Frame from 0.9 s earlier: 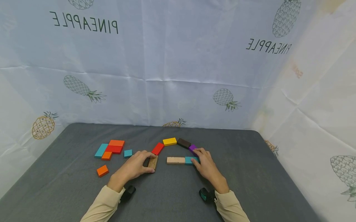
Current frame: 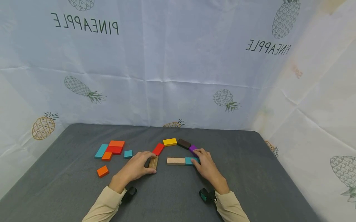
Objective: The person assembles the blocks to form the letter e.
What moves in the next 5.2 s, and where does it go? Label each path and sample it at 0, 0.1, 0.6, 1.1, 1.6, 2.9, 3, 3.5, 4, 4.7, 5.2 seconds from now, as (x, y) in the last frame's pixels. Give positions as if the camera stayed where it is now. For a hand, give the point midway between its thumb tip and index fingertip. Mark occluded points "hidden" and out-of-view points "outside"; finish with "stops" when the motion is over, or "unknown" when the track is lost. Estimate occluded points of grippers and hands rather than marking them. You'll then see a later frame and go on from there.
small teal square block: (128, 154) (128, 154) (129, 154) (129, 155) (134, 157) (158, 158) (160, 158) (163, 160) stops
left hand: (155, 166) (155, 166) (142, 157) (131, 159) (135, 160) (159, 161) (160, 161) (163, 163) (164, 163) (163, 163) (156, 162)

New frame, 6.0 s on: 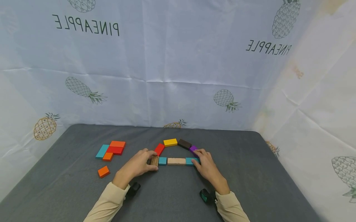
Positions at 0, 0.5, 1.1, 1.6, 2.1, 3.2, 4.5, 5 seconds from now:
red rectangular block: (115, 150) (115, 150) (115, 150) (115, 150) (117, 150) (117, 152) (130, 159) (136, 165)
left hand: (157, 165) (157, 166) (149, 160) (133, 155) (122, 154) (119, 156) (132, 162) (138, 169)

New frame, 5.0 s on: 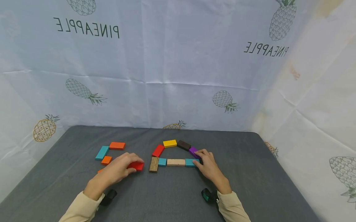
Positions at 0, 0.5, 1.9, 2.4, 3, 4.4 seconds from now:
red rectangular block: (136, 165) (143, 174) (150, 184) (153, 183) stops
left hand: (138, 170) (146, 178) (147, 188) (151, 187) (151, 187) (149, 183)

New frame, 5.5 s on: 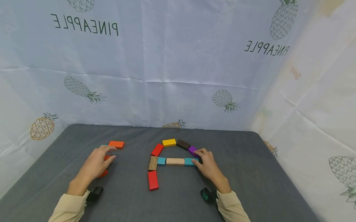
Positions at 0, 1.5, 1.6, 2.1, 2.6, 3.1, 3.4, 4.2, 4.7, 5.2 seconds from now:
long teal block: hidden (100, 153) (100, 153) (98, 154) (110, 152) (119, 155) (126, 157) (135, 162) (142, 168) (150, 176)
left hand: (113, 156) (99, 160) (99, 160) (97, 161) (109, 156) (119, 157) (126, 160) (135, 165) (144, 170) (151, 179)

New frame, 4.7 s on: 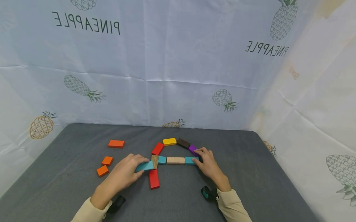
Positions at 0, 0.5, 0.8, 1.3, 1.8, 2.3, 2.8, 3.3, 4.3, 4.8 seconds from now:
long teal block: (144, 166) (152, 175) (155, 180) (161, 189) (164, 199) (164, 199) (163, 199) (162, 200) stops
left hand: (145, 169) (152, 178) (155, 183) (161, 194) (165, 204) (164, 205) (164, 205) (164, 205) (161, 202) (160, 199)

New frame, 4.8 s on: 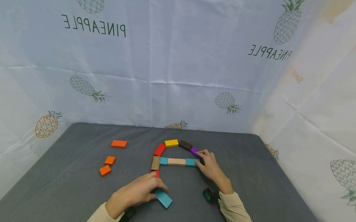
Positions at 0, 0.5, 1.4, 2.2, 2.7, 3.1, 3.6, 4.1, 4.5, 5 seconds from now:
left hand: (161, 200) (160, 196) (163, 200) (160, 188) (143, 166) (135, 157) (129, 148) (127, 144) (125, 148) (124, 149)

